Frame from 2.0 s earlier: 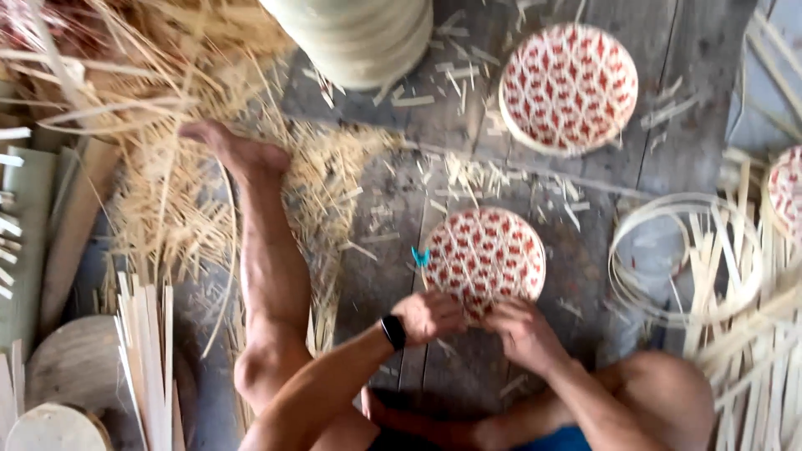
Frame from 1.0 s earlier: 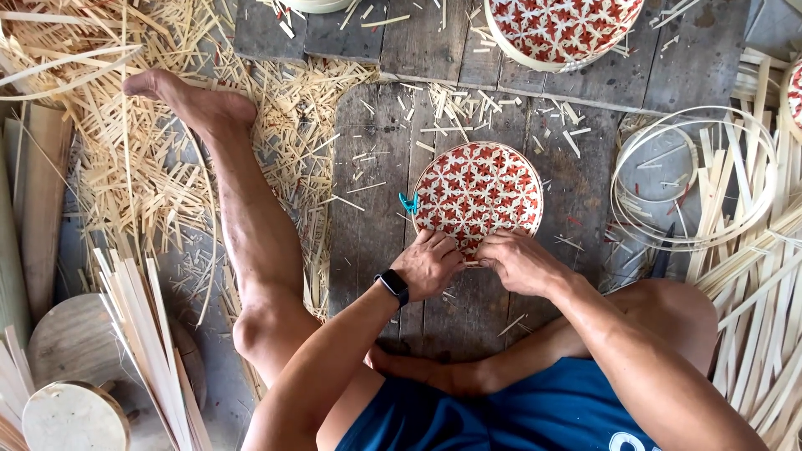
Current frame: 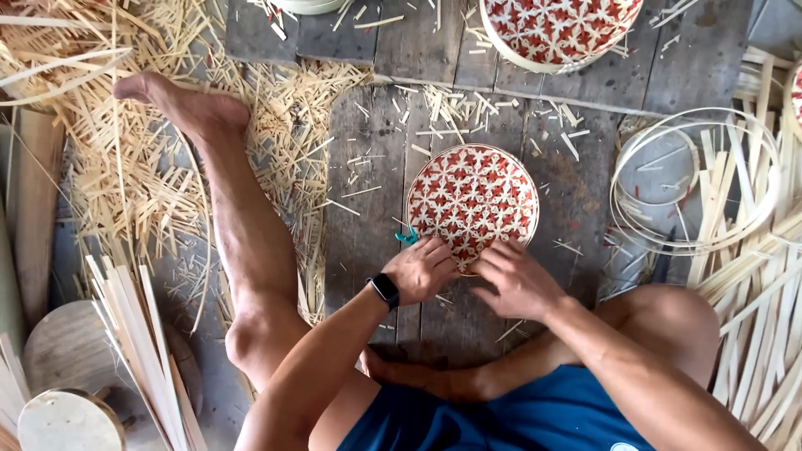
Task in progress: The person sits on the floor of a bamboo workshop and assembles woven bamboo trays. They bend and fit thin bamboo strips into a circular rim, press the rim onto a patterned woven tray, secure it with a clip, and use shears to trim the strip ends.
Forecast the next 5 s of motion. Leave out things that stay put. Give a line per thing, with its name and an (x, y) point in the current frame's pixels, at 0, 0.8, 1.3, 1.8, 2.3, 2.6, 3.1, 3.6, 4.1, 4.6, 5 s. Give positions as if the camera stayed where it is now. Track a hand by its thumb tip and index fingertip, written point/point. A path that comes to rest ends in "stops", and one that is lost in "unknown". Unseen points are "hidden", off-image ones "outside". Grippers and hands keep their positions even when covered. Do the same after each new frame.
red and white woven bamboo tray: (472, 207) (468, 201) (469, 197) (469, 194) (472, 194) (476, 217) (471, 238) (488, 253) (487, 234) (462, 218) (477, 217)
turquoise plastic clip: (407, 236) (407, 236) (407, 236) (407, 236) (407, 236) (400, 248) (401, 251) (418, 245) (420, 212) (413, 181) (450, 163)
left hand: (451, 275)/(453, 265) (439, 274)/(450, 261) (438, 247)/(449, 242) (435, 256)/(445, 247) (435, 258)/(449, 253) (447, 273)/(450, 264) (465, 269)/(465, 256) (451, 284)/(444, 261) (479, 290)/(479, 277) (469, 293)/(475, 271) (482, 282)/(482, 273)
right hand: (478, 282)/(483, 276) (483, 261)/(470, 260) (477, 250)/(469, 247) (466, 270)/(464, 254) (486, 264)/(481, 260) (494, 278)/(493, 261) (498, 268)/(497, 253) (540, 275)/(539, 258) (519, 286)/(521, 272) (528, 264)/(513, 250) (515, 272)/(510, 268)

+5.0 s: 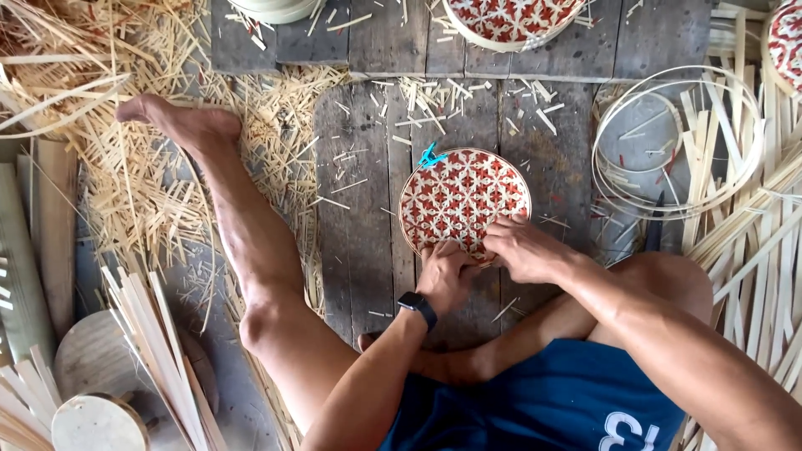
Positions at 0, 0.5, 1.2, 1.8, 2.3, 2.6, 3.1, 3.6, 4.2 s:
red and white woven bamboo tray: (465, 207) (468, 203) (469, 205) (473, 215) (476, 212) (478, 203) (480, 211) (480, 224) (476, 237)
turquoise plastic clip: (431, 157) (478, 136) (486, 141) (513, 112) (536, 129) stops
dark metal shears: (653, 233) (653, 233) (653, 233) (653, 233) (653, 233) (653, 233) (653, 233) (653, 233) (673, 239)
left hand: (475, 269)/(475, 261) (449, 281)/(456, 269) (427, 223)/(394, 202) (425, 189)/(410, 172) (427, 172)/(422, 176) (436, 161)/(440, 145) (443, 160)/(442, 150) (425, 223)/(413, 210) (424, 224)/(421, 205)
right hand: (506, 257)/(500, 253) (511, 261)/(514, 258) (507, 186)/(527, 149) (455, 166)/(459, 127) (456, 155)/(455, 145) (464, 153)/(472, 146) (469, 152)/(478, 144) (715, 268)/(710, 263) (740, 315)/(753, 320)

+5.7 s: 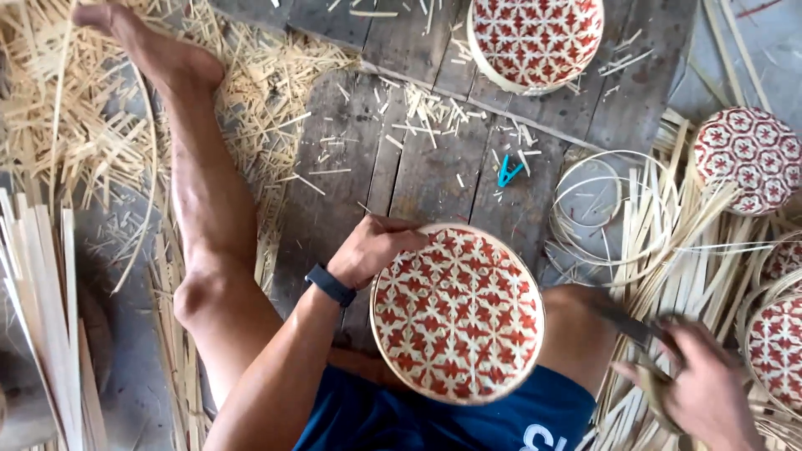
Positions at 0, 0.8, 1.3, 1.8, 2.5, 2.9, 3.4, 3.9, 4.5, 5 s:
red and white woven bamboo tray: (456, 313) (443, 269) (424, 254) (429, 253) (437, 239) (435, 238) (443, 261) (437, 259) (437, 248) (436, 242)
dark metal shears: (645, 345) (639, 253) (604, 275) stops
left hand: (421, 241)/(425, 237) (391, 241)/(395, 227) (399, 213)/(387, 187) (420, 186)/(415, 180) (384, 240)/(374, 224) (383, 244)/(379, 231) (445, 198)/(442, 192) (438, 200)/(442, 191) (431, 196)/(421, 180) (387, 227)/(383, 224)
right hand: (628, 362)/(660, 330) (615, 282)/(640, 276) (617, 293)/(623, 283) (437, 186)/(444, 187) (500, 240)/(502, 230) (496, 239)/(497, 233) (473, 204)/(472, 199) (471, 208)/(473, 197) (480, 210)/(486, 203) (493, 251)/(501, 215)

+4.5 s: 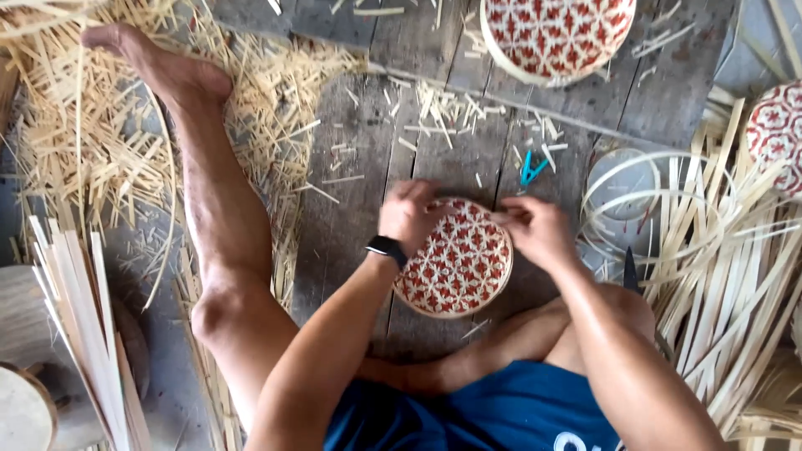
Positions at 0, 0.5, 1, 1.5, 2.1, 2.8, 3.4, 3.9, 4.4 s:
red and white woven bamboo tray: (452, 257) (455, 254) (452, 248) (564, 228) (587, 14) stops
red and white woven bamboo tray: (558, 24) (558, 24) (558, 24) (558, 24) (556, 19) (555, 14) (504, 99) (438, 227) (454, 236)
thin coiled bamboo strip: (658, 213) (658, 213) (658, 213) (658, 213) (658, 213) (658, 213) (658, 213) (658, 213) (678, 224)
thin coiled bamboo strip: (658, 203) (658, 203) (658, 203) (658, 203) (658, 203) (658, 203) (658, 203) (658, 203) (677, 209)
left hand: (444, 208)/(434, 192) (400, 240)/(396, 236) (401, 257)/(391, 243) (421, 265)/(385, 224) (432, 303)/(371, 224) (431, 302)/(369, 227) (429, 298)/(370, 222) (377, 239)/(373, 218) (413, 251)/(407, 227)
right hand: (497, 222)/(502, 213) (511, 264)/(519, 225) (493, 274)/(512, 235) (618, 270)/(629, 251) (665, 202)/(670, 192) (581, 77)/(574, 79) (503, 186)/(501, 187) (650, 248)/(671, 237) (790, 239)/outside

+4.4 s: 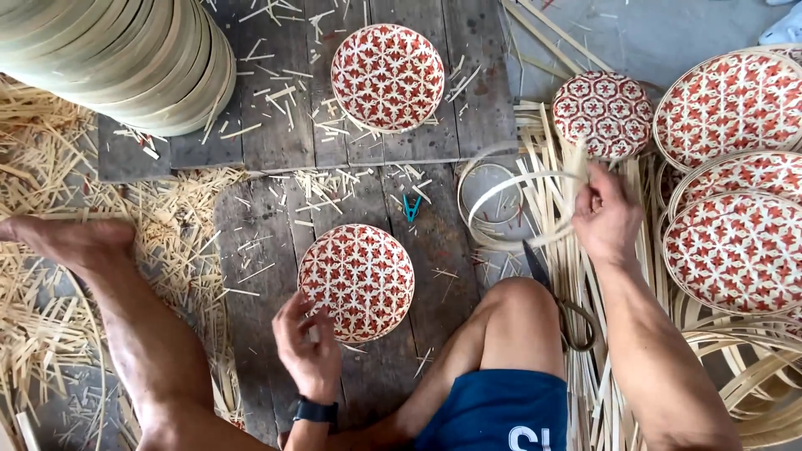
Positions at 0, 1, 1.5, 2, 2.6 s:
turquoise plastic clip: (411, 208) (411, 208) (418, 215) (406, 257) (386, 242)
thin coiled bamboo strip: (524, 203) (367, 323) (359, 287) (361, 296) (359, 299)
thin coiled bamboo strip: (519, 192) (486, 157) (468, 157) stops
left hand: (318, 313)/(302, 294) (314, 271)/(308, 270) (320, 249)/(316, 237) (322, 258)/(318, 239) (319, 263)/(322, 243)
right hand: (588, 184)/(597, 164) (451, 224)/(449, 202) (410, 223)/(411, 209) (395, 259)/(398, 249) (374, 250)/(371, 231)

